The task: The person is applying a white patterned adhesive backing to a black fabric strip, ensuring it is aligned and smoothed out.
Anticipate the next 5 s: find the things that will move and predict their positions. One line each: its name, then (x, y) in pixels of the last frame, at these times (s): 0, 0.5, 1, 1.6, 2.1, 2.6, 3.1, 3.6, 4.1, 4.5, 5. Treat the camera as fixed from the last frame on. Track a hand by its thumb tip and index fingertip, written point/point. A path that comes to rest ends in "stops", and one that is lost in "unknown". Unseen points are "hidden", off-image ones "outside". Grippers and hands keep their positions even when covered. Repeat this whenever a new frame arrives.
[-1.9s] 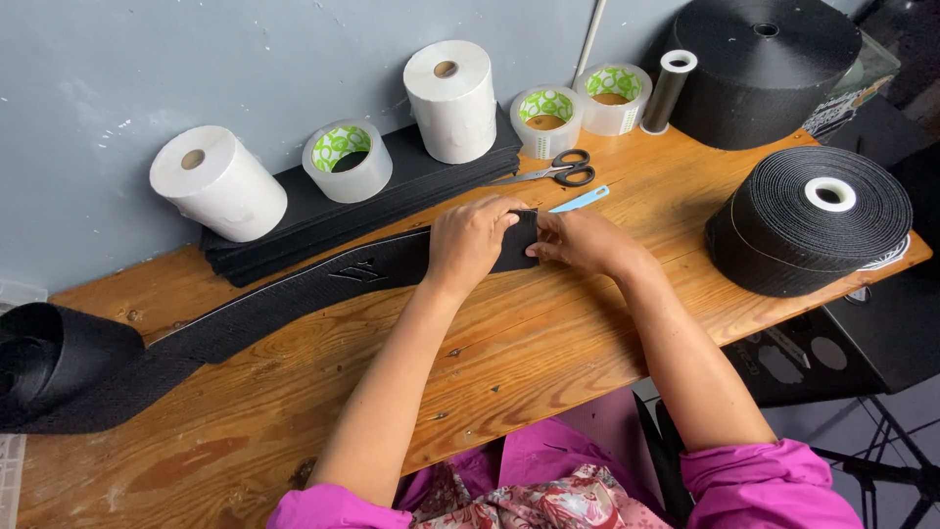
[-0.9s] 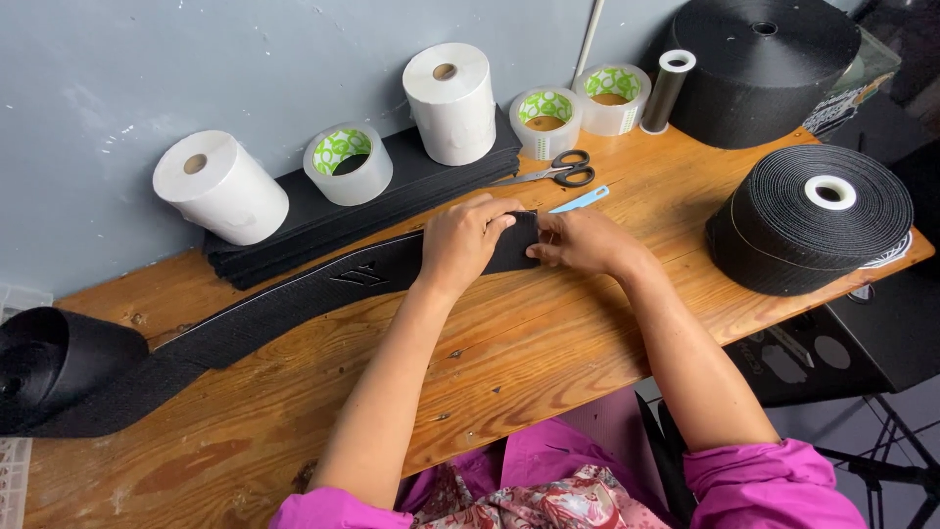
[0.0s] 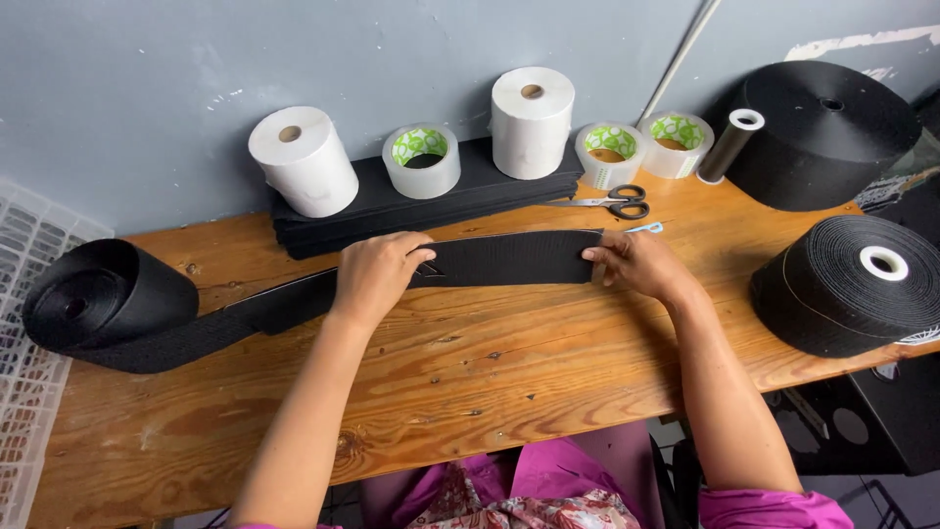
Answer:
black logo panel with white patterned backing: (441, 264) (448, 263) (464, 261) (468, 256) (472, 254) (471, 280) (490, 366) (479, 366) (451, 314) (458, 327) (452, 327)
partly unrolled black fabric strip: (220, 328) (237, 311) (235, 314) (204, 319) (188, 329) (310, 318) (315, 360) (304, 359) (241, 370) (249, 374) (254, 375)
left hand: (428, 253)/(430, 242) (375, 257)/(376, 248) (369, 259)/(366, 249) (318, 262)/(314, 252) (295, 265)/(294, 259) (290, 323)/(287, 319) (301, 398)/(314, 391) (296, 401)/(307, 386) (249, 342)/(247, 327) (297, 328)/(303, 320) (291, 334)/(295, 315)
right hand: (588, 257)/(596, 269) (619, 245)/(621, 257) (628, 240)/(633, 251) (635, 239)/(638, 249) (639, 234)/(640, 243) (643, 234)/(639, 242) (672, 299)/(643, 290) (643, 298)/(625, 291) (649, 278)/(673, 300) (622, 304)/(617, 296) (619, 304)/(616, 281)

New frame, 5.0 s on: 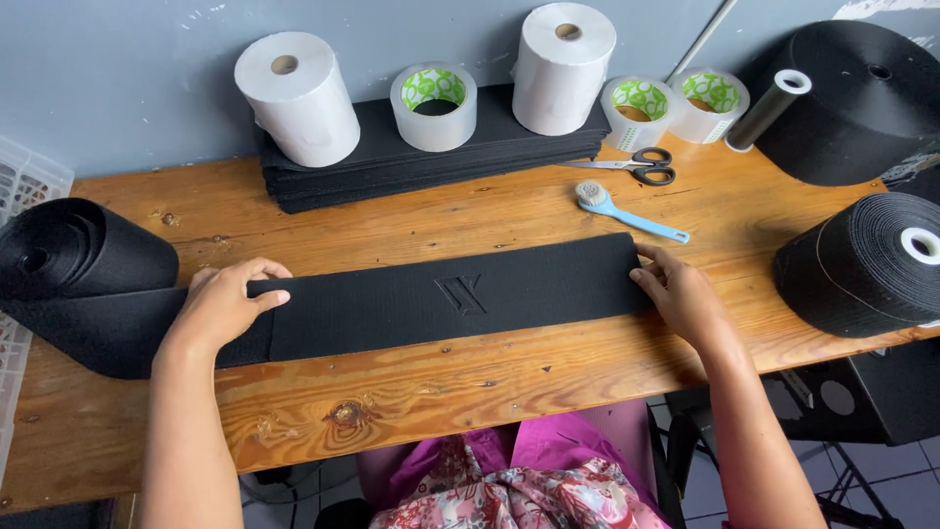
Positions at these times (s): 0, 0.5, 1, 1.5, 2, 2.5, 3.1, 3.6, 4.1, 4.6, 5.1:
black logo panel with white patterned backing: (461, 295) (463, 295) (460, 340) (460, 349) (461, 346) (461, 348) (463, 283) (470, 330) (459, 298) (462, 300) (451, 295)
partly unrolled black fabric strip: (247, 342) (249, 344) (271, 317) (277, 321) (284, 321) (281, 320) (252, 296) (289, 304) (227, 343) (254, 350) (239, 324)
left hand: (285, 297)/(289, 277) (287, 295)/(288, 276) (255, 351)/(247, 354) (267, 369)/(271, 366) (267, 368)/(271, 366) (263, 361)/(267, 365) (224, 284)/(222, 283) (258, 336)/(267, 345) (227, 292)/(232, 275) (278, 301)/(286, 270) (571, 341)/(586, 282)
right hand: (637, 276)/(634, 251) (633, 274)/(632, 253) (657, 279)/(648, 291) (649, 292)/(641, 301) (650, 293)/(640, 301) (654, 290)/(642, 297) (670, 264)/(693, 267) (690, 303)/(660, 280) (673, 264)/(675, 242) (640, 278)/(627, 262) (631, 274)/(621, 258)

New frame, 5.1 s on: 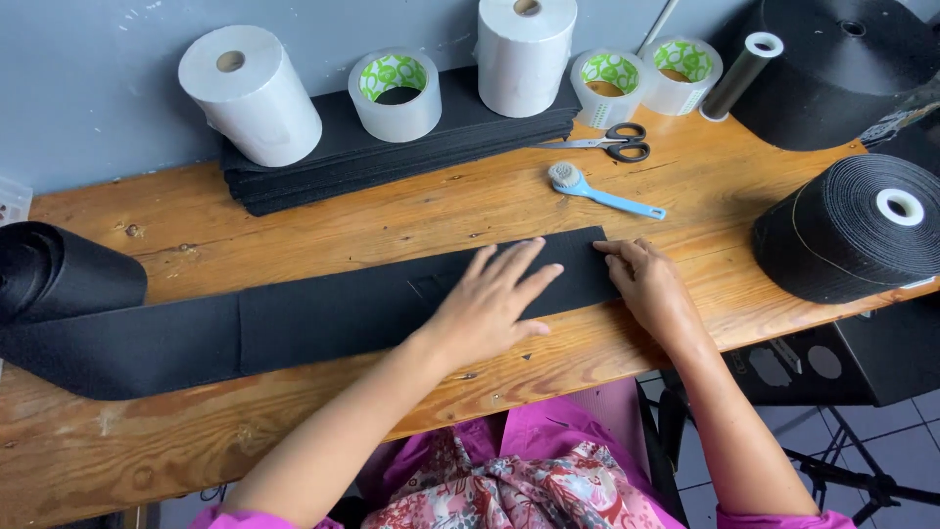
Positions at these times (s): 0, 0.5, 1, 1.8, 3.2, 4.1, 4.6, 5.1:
black logo panel with white patterned backing: (426, 294) (431, 292) (437, 290) (426, 286) (441, 269) (435, 301) (450, 324) (451, 328)
partly unrolled black fabric strip: (206, 341) (208, 339) (217, 337) (208, 337) (208, 380) (191, 429) (175, 441) (104, 446)
left hand: (549, 333)/(559, 272) (567, 318)/(571, 272) (567, 307)/(570, 273) (553, 282)/(560, 261) (459, 236)/(434, 235) (249, 331)/(250, 330) (231, 364)/(236, 356) (259, 366)/(255, 350)
right hand: (608, 259)/(597, 243) (618, 266)/(606, 235) (625, 284)/(612, 249) (609, 296)/(612, 278) (616, 264)/(622, 274) (622, 259)/(632, 273) (633, 260)/(638, 277) (627, 267)/(641, 281)

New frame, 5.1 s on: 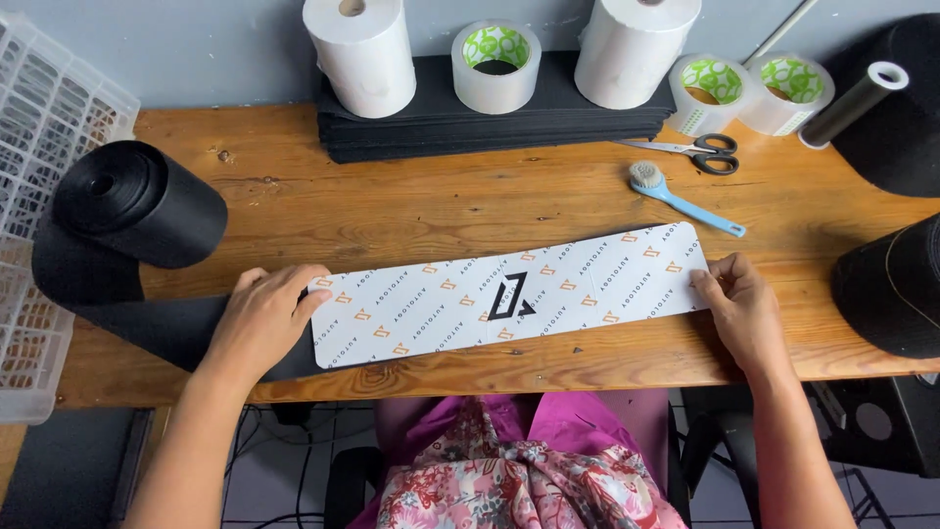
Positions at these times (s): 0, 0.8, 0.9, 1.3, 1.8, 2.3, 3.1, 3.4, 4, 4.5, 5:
black logo panel with white patterned backing: (510, 297) (512, 274) (514, 274) (514, 275) (506, 277) (504, 273) (496, 255) (496, 256) (488, 241) (503, 269) (498, 266)
partly unrolled black fabric strip: (188, 332) (230, 297) (231, 298) (236, 296) (245, 297) (255, 301) (256, 300) (259, 295) (263, 293) stops
left hand: (326, 294)/(324, 279) (363, 294)/(361, 250) (367, 312)/(364, 251) (372, 325)/(377, 258) (370, 326)/(371, 266) (367, 326)/(371, 268) (355, 307)/(364, 276) (359, 309)/(363, 279) (357, 306)/(371, 285) (371, 315)/(383, 299) (365, 306)/(375, 293)
right hand: (697, 273)/(709, 289) (695, 263)/(687, 258) (698, 266)/(694, 256) (702, 263)/(696, 249) (692, 265)/(697, 257) (703, 280)/(698, 241) (696, 284)/(688, 258) (687, 281)/(705, 271) (686, 281)/(687, 272) (689, 280)/(689, 270) (691, 275)/(684, 294)

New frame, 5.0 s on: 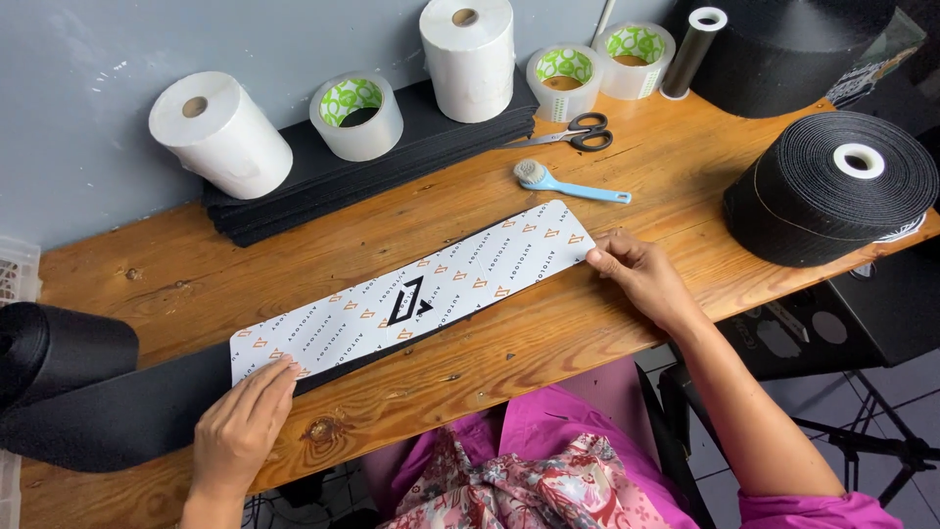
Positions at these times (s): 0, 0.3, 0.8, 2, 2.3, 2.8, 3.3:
black logo panel with white patterned backing: (408, 301) (415, 295) (412, 294) (443, 287) (474, 283) (448, 253) (404, 300)
partly unrolled black fabric strip: (169, 406) (170, 401) (157, 404) (138, 449) (256, 428) (204, 495) (264, 444)
left hand: (291, 381)/(295, 365) (305, 379)/(308, 364) (293, 363)/(278, 313) (264, 357)/(263, 349) (243, 364)/(261, 378) (119, 471)/(129, 446) (187, 397)/(207, 370)
right hand: (590, 253)/(592, 271) (585, 252)/(601, 269) (581, 251)/(600, 272) (607, 203)/(599, 210) (636, 198)/(631, 207) (611, 228)/(611, 238) (448, 409)/(407, 349)

